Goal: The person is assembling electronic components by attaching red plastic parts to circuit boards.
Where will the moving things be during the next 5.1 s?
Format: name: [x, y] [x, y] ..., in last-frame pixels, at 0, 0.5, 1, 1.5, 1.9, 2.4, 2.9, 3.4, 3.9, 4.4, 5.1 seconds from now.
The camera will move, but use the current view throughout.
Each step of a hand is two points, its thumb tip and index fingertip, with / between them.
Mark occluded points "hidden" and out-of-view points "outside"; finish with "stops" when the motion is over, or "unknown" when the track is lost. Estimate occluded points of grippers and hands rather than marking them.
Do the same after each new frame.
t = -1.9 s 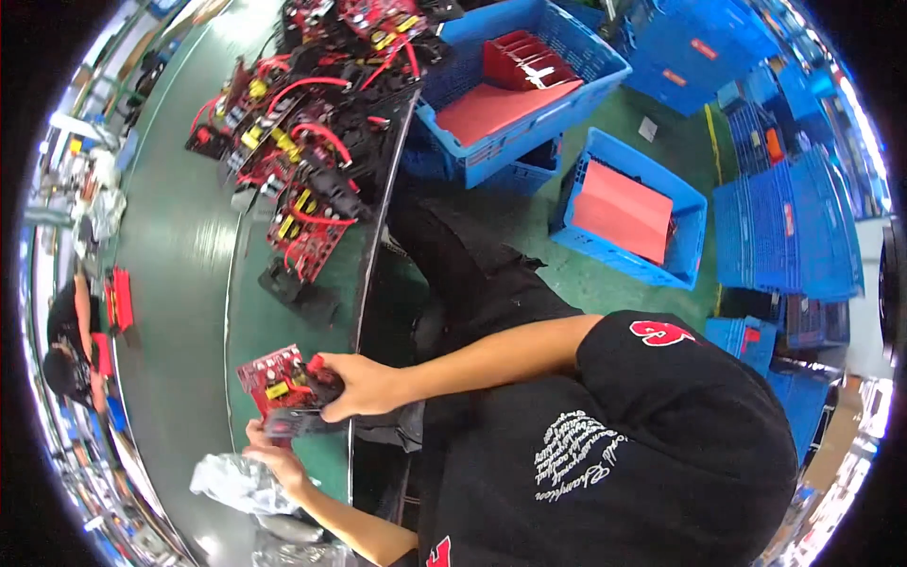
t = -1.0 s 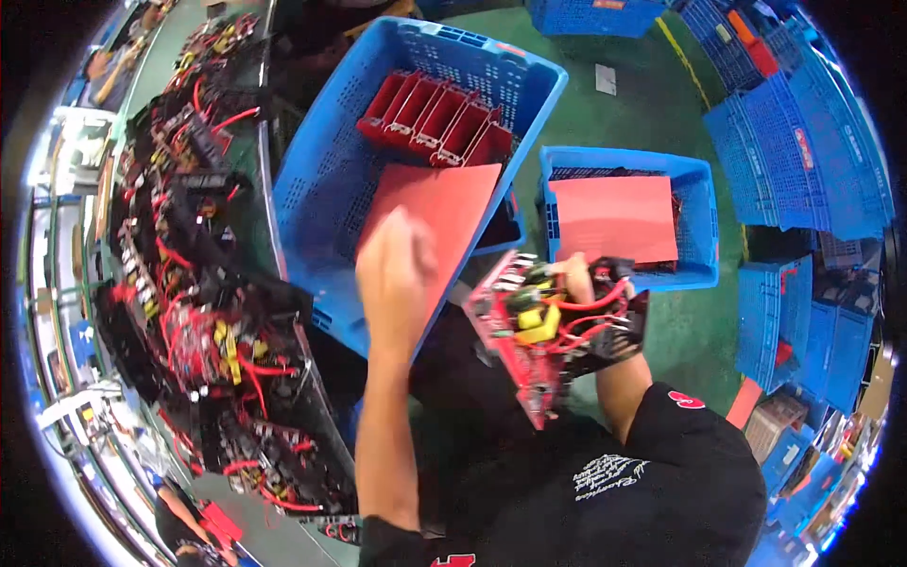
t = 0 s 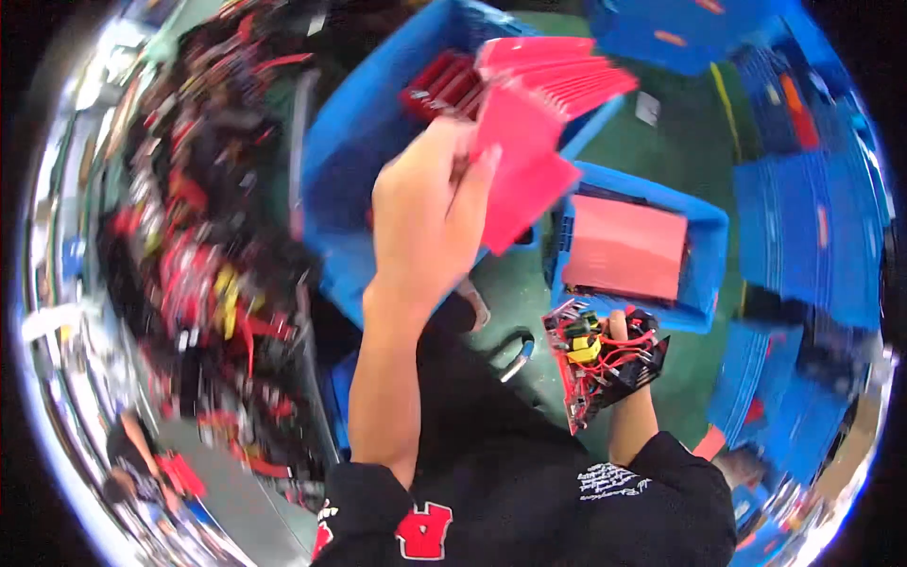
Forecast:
red circuit board with black end panels: [598, 357] [494, 430] [426, 479] [418, 458] [415, 449] [431, 400] [410, 473] [369, 525] [367, 532] [369, 536] [365, 539]
red ribbed housing shell: [531, 128] [339, 543] [346, 528] [342, 539] [337, 550] [329, 532] [341, 533] [345, 533] [346, 533] stops
left hand: [490, 160]/[477, 159] outside/[349, 566] [349, 543]/[349, 545] [379, 538]/[373, 544] [343, 536]/[349, 543] [343, 539]/[349, 552] [348, 544]/[356, 548] [358, 554]/[360, 550] [358, 556]/[362, 551] stops
right hand: [613, 313]/[598, 325] [471, 394]/[493, 416] [397, 456]/[399, 480] [397, 441]/[401, 455] [385, 424]/[388, 446] [407, 393]/[409, 394] [393, 471]/[394, 458] [408, 537]/[382, 522] [403, 543]/[374, 528] [409, 551]/[381, 538] [400, 552]/[374, 539]

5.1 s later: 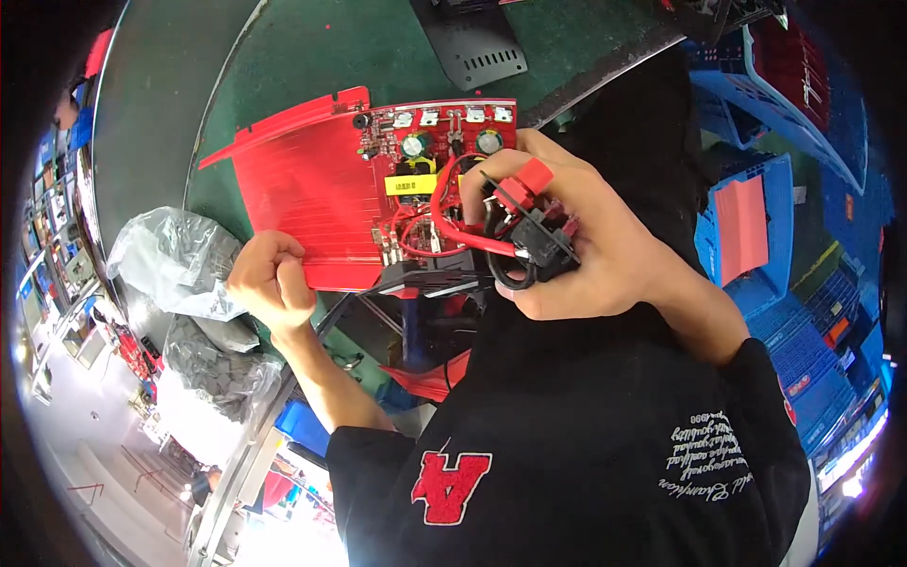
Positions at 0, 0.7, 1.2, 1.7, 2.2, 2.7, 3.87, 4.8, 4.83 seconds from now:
red circuit board with black end panels: [442, 191] [247, 289] [242, 296] [230, 363] [179, 310] [195, 14] hidden hidden hidden
red ribbed housing shell: [309, 191] [278, 181] [254, 213] [286, 162] [236, 222] [224, 26] hidden hidden hidden
red circuit board with black end panels: hidden hidden hidden hidden hidden hidden hidden [329, 71] [347, 106]
left hand: [289, 258]/[297, 251] [364, 236]/[313, 214] [403, 164]/[255, 176] [264, 210]/[254, 200] [249, 261]/[240, 256] [250, 18]/[284, 11] unknown
right hand: [515, 278]/[487, 203] [381, 192]/[370, 131] [394, 113]/[392, 121] [317, 138]/[338, 141] [323, 152]/[337, 64] [639, 167]/[655, 117] unknown

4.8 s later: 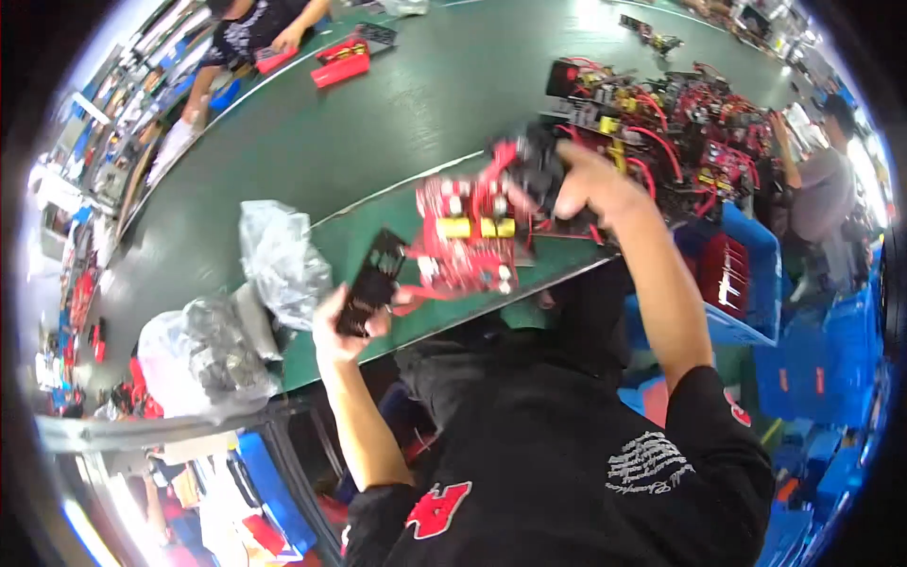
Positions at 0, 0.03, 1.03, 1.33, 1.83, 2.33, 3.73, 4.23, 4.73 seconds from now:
red circuit board with black end panels: [465, 235] [460, 255] [446, 303] [609, 310] [687, 402] [700, 427] [598, 335] [600, 337] [619, 356]
red ribbed housing shell: hidden hidden [726, 302] [726, 302] [726, 302] [770, 304] [425, 296] [429, 296] [433, 283]
left hand: [332, 279]/[377, 266] [341, 302]/[381, 290] [415, 304]/[393, 293] [621, 297]/[602, 285] [734, 303]/[723, 297] [749, 306]/[748, 303] [391, 298]/[365, 305] [385, 289]/[365, 293] [390, 250]/[379, 271]
right hand: [551, 192]/[520, 170] [537, 221]/[519, 199] [465, 373]/[485, 329] [638, 375]/[632, 321] [670, 423]/[664, 422] [690, 435]/[671, 421] [657, 316]/[623, 325] [659, 337]/[626, 322] [648, 331]/[619, 333]

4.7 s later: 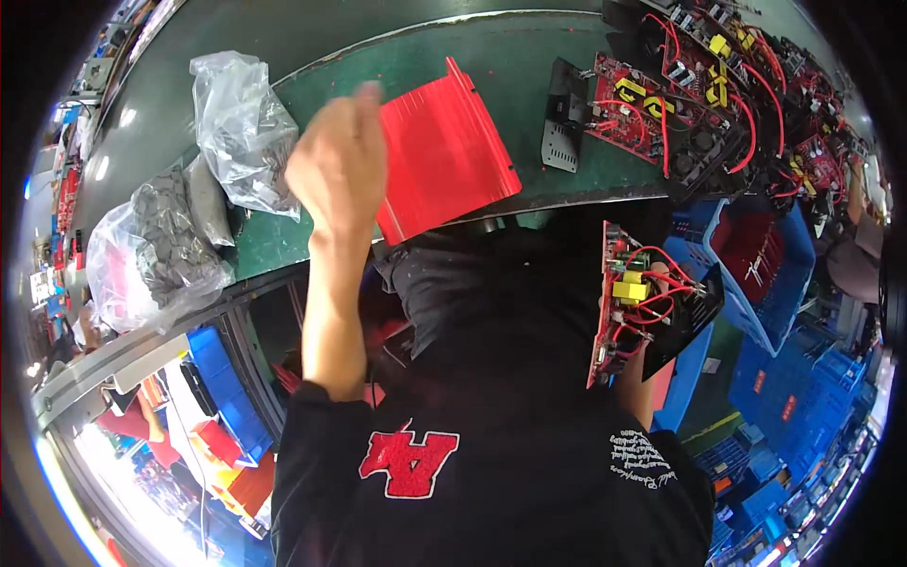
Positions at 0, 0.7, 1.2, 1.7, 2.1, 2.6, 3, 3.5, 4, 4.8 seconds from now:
red circuit board with black end panels: [638, 302] [639, 268] [630, 267] [641, 279] [598, 279] [489, 224] stops
red ribbed housing shell: [437, 153] [390, 153] [388, 151] [391, 149] [389, 151] [382, 170] stops
left hand: [383, 100]/[363, 127] [359, 87]/[323, 87] [362, 90]/[358, 74] [384, 94]/[380, 80] [376, 120]/[357, 109] [355, 203]/[342, 210] [353, 204]/[338, 212] [354, 203]/[340, 212] [352, 204]/[337, 213] [352, 214]/[337, 218]
right hand: [674, 286]/[644, 274] [660, 264]/[621, 250] [660, 275]/[625, 254] [662, 278]/[630, 256] [650, 306]/[631, 257] [519, 287]/[532, 230] [521, 286]/[533, 230] [523, 284]/[537, 228] [517, 285]/[531, 229] [515, 295]/[522, 239]

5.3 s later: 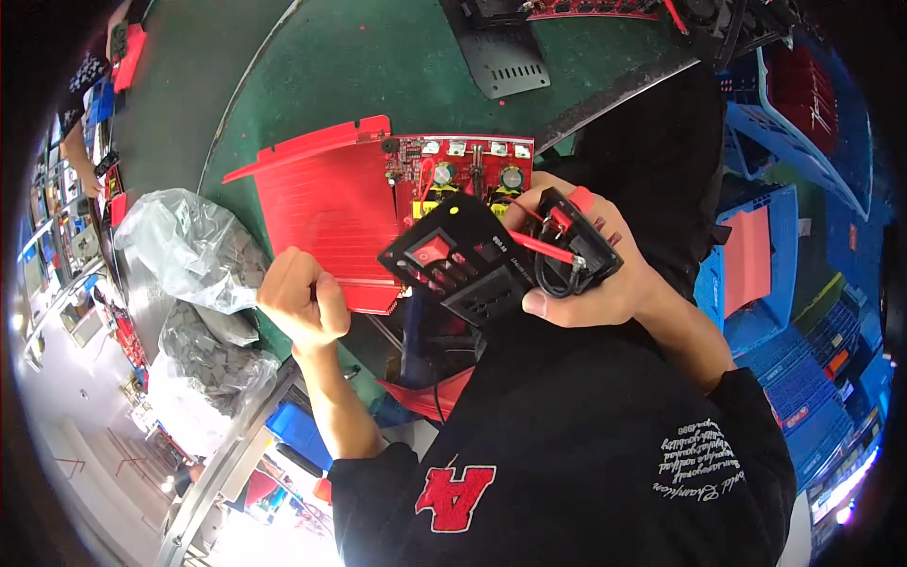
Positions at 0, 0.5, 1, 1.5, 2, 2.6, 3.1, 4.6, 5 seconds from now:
red circuit board with black end panels: [459, 213] [458, 212] [454, 212] [458, 219] [402, 235] [192, 334] [253, 88] hidden hidden
red ribbed housing shell: [326, 213] [325, 219] [327, 222] [326, 226] [330, 216] [316, 221] [271, 100] [146, 27] [146, 27]
red circuit board with black end panels: hidden hidden hidden hidden hidden hidden hidden [327, 288] [415, 210]
left hand: [329, 275]/[314, 289] [333, 273]/[315, 292] [333, 281]/[315, 294] [333, 282]/[314, 295] [307, 270]/[289, 257] [319, 251]/[350, 250] [272, 129]/[325, 117] [360, 212]/[327, 186] [393, 172]/[366, 128]
right hand: [533, 303]/[519, 228] [535, 311]/[519, 238] [539, 313]/[521, 242] [535, 322]/[514, 250] [462, 309]/[466, 226] [360, 254]/[365, 112] outside [447, 170]/[435, 156] [414, 220]/[445, 159]

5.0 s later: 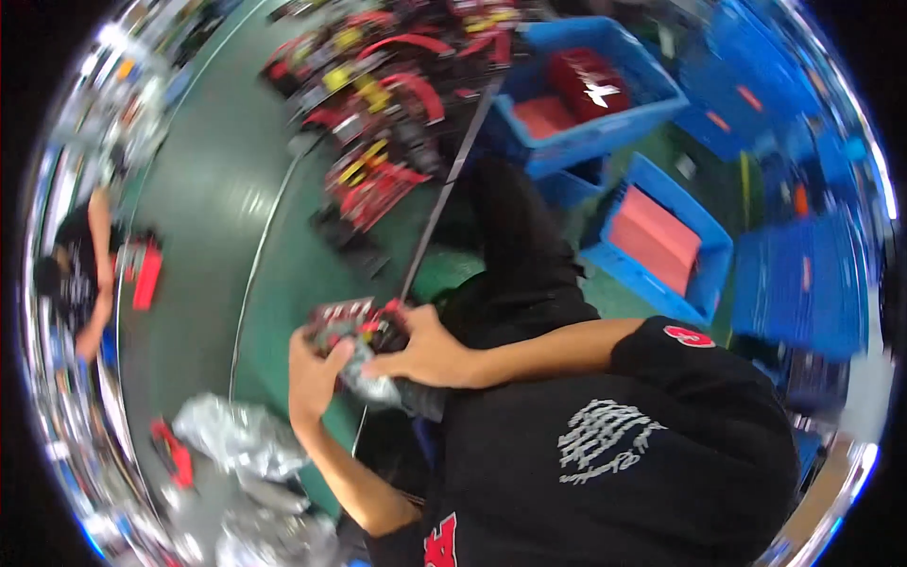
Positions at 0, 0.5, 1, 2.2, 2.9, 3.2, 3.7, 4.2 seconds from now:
red circuit board with black end panels: [359, 337] [588, 174] [688, 275] [574, 249] [493, 265] [483, 279] [479, 290] [463, 307]
red ribbed housing shell: [604, 96] [604, 96] [617, 96] [340, 362] [321, 350] [328, 349] [314, 342] [308, 323]
left hand: [351, 340]/[328, 326] [531, 243]/[474, 220] [612, 115]/[591, 87] [297, 438]/[298, 414] [341, 382]/[326, 376] [374, 385]/[363, 375] [373, 353]/[340, 348] [302, 362]/[264, 365]
right hand: [375, 363]/[377, 322] [564, 281]/[526, 230] [697, 291]/[686, 285] [555, 202]/[553, 243] [560, 229]/[500, 231] [561, 245]/[495, 241] [560, 259]/[494, 251] [555, 269]/[484, 246]

